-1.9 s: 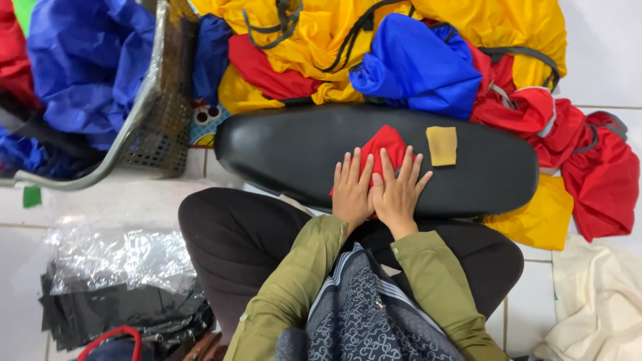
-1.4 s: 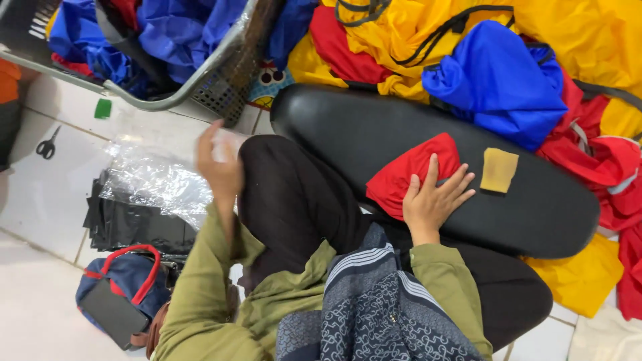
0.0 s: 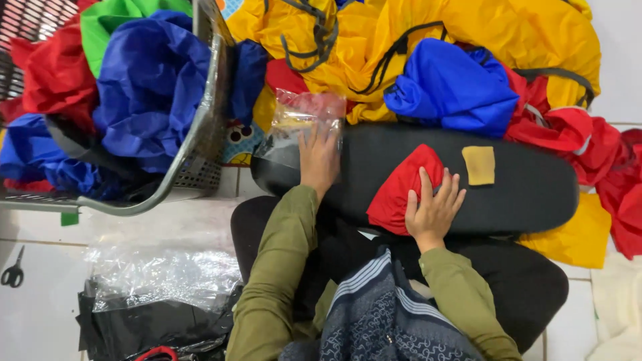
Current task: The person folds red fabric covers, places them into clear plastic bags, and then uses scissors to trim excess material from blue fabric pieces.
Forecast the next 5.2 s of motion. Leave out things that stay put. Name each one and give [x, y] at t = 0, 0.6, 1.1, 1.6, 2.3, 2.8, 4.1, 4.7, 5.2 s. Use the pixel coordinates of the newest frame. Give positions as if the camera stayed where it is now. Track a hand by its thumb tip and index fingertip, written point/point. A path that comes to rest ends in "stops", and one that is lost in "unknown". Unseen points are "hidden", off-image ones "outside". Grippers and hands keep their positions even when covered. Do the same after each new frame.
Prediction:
red fabric cover: [406, 189] [407, 188] [407, 188] [411, 188] [405, 190] [409, 190] [418, 215] [393, 216] [381, 208]
clear plastic bag: [304, 125] [329, 144] [332, 143] [333, 151] [318, 169] [316, 187] [331, 159] [343, 156] [340, 148]
left hand: [336, 153]/[337, 128] [368, 171]/[377, 155] [377, 169]/[376, 160] [344, 192]/[352, 184] [319, 207]/[313, 205] [344, 156]/[353, 156] [384, 180]/[392, 155] [345, 192]/[310, 192] [384, 199]/[375, 198]
right hand: [412, 190]/[423, 168] [412, 190]/[423, 168] [410, 190]/[449, 172] [409, 190]/[460, 180] [405, 194]/[439, 183] [404, 193]/[438, 183] [423, 194]/[428, 168] [401, 196]/[411, 197] [400, 190]/[406, 187]

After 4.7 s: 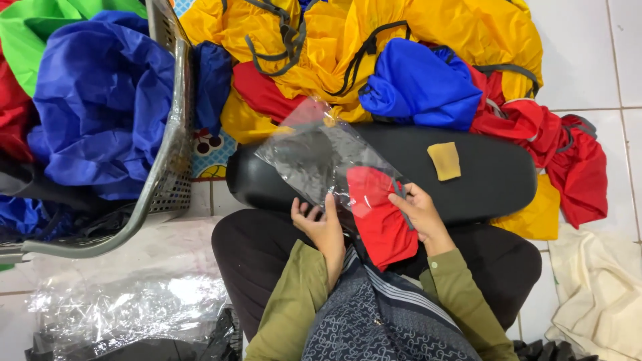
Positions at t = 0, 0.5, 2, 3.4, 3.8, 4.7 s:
red fabric cover: [381, 216] [370, 210] [364, 155] [371, 164] [373, 175] [372, 164]
clear plastic bag: [326, 160] [323, 153] [366, 167] [372, 178] [374, 188] [371, 166]
left hand: [332, 197]/[296, 200] [373, 201]/[362, 200] [375, 216]/[371, 222] [347, 212]/[346, 213] [345, 214]/[340, 216] [392, 179]/[395, 147]
right hand: [387, 195]/[396, 196] [387, 190]/[392, 186] [370, 197]/[369, 174] [411, 206]/[405, 203] [401, 224]/[406, 220] [404, 174]/[405, 175]

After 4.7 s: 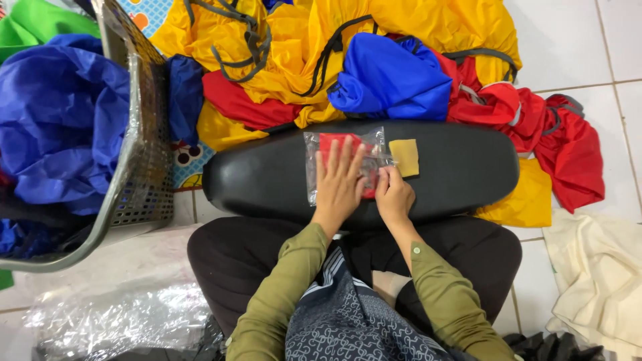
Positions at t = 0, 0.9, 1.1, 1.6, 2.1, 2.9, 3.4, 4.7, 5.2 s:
red fabric cover: [346, 163] [342, 147] [340, 147] [342, 152] [343, 158] [338, 180] [348, 181] [345, 181] [349, 184]
clear plastic bag: [346, 165] [344, 152] [344, 152] [345, 157] [345, 160] [344, 179] [349, 182] [345, 183] [349, 186]
left hand: [366, 177]/[364, 144] [362, 168]/[355, 138] [360, 167]/[355, 139] [360, 171]/[356, 141] [338, 195]/[336, 167] [352, 194]/[340, 174] [193, 211]/[162, 205] unknown
right hand: [381, 170]/[384, 171] [338, 167]/[341, 133] [336, 169]/[340, 133] [337, 171]/[339, 136] [343, 195]/[340, 180] [340, 186]/[339, 161] [324, 191]/[328, 163] [320, 189]/[324, 162] [325, 192]/[329, 165]

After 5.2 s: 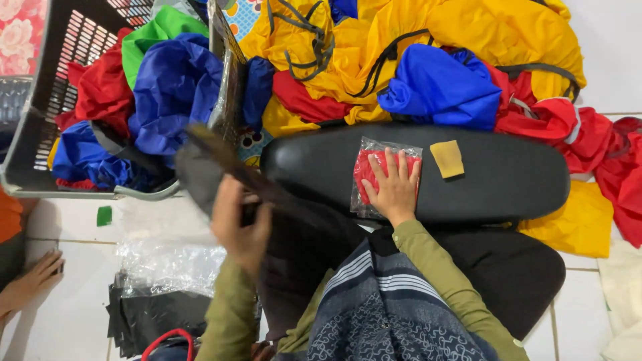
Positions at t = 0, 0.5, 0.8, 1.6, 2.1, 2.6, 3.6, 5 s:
red fabric cover: [386, 175] [399, 175] [400, 173] [385, 176] [416, 180] [383, 180] [380, 174] [384, 204]
clear plastic bag: [386, 178] [398, 178] [398, 176] [384, 178] [415, 180] [382, 182] [380, 176] [384, 205]
black plastic mailer bag: [241, 186] [327, 155] [334, 152] [274, 128] [313, 144] [306, 139] [306, 139] [347, 141]
left hand: [270, 195]/[246, 174] [336, 170]/[344, 159] [280, 130]/[258, 129] [332, 146]/[329, 147] [355, 169]/[347, 151] [345, 154]/[341, 154] [351, 177]/[354, 153] [337, 184]/[321, 184]
right hand: [363, 180]/[370, 155] [381, 191]/[380, 167] [382, 189]/[381, 166] [389, 185]/[427, 172] [410, 185]/[439, 167] [385, 184]/[401, 166] [386, 176]/[401, 165] [410, 193]/[414, 184]

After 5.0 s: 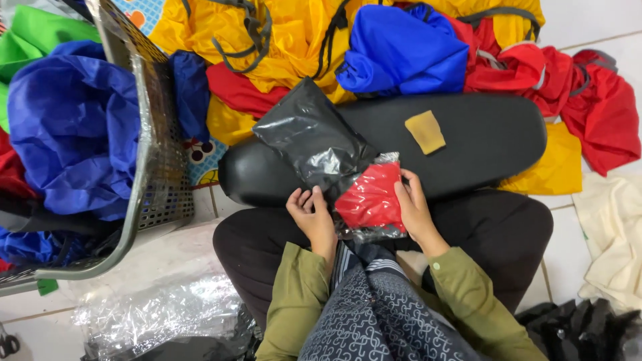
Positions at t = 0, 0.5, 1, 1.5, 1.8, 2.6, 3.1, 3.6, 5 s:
red fabric cover: [371, 199] [367, 212] [372, 223] [378, 211] [377, 204] [387, 204] [376, 197] [353, 185] hidden
clear plastic bag: [371, 201] [367, 215] [372, 225] [378, 216] [377, 206] [391, 202] [374, 201] [346, 194] hidden
black plastic mailer bag: [314, 135] [309, 151] [326, 145] [333, 148] [335, 144] [352, 142] [371, 123] [347, 134] [342, 156]
left hand: [316, 189]/[298, 191] [347, 190]/[342, 184] [358, 201]/[356, 193] [364, 196]/[359, 188] [347, 184]/[359, 175] [368, 199]/[375, 191] [369, 207]/[369, 196] [359, 203]/[359, 202] [361, 210]/[354, 188]
right hand: [397, 182]/[397, 170] [384, 188]/[374, 178] [384, 196]/[370, 194] [404, 184]/[417, 179] [371, 232]/[360, 220] [390, 205]/[385, 186] [385, 211]/[376, 193] [354, 196]/[346, 184] [360, 194]/[359, 188]

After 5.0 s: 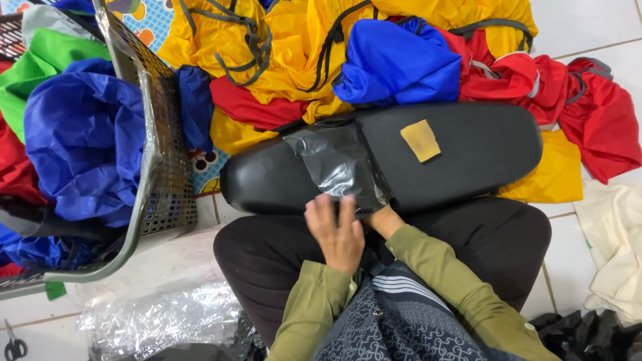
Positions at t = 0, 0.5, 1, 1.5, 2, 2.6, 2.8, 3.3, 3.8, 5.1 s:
black plastic mailer bag: [338, 165] [338, 162] [354, 162] [362, 176] [369, 181] [377, 182] [374, 179] [369, 179] [364, 174] [366, 162]
left hand: [356, 218]/[349, 196] [382, 216]/[385, 205] [389, 219]/[390, 204] [376, 183]/[380, 153] [354, 238]/[363, 226] [370, 227]/[372, 227] [359, 227]/[365, 224] [344, 213]/[362, 199] [355, 184]/[337, 176] [381, 170]/[378, 140]
right hand: [357, 203]/[357, 196] [387, 227]/[383, 220] [350, 225]/[345, 218] [388, 242]/[376, 233] [397, 209]/[382, 193] [406, 212]/[396, 192] [409, 204]/[395, 187] [401, 191]/[397, 191] [394, 172]/[401, 183] [354, 187]/[348, 151]

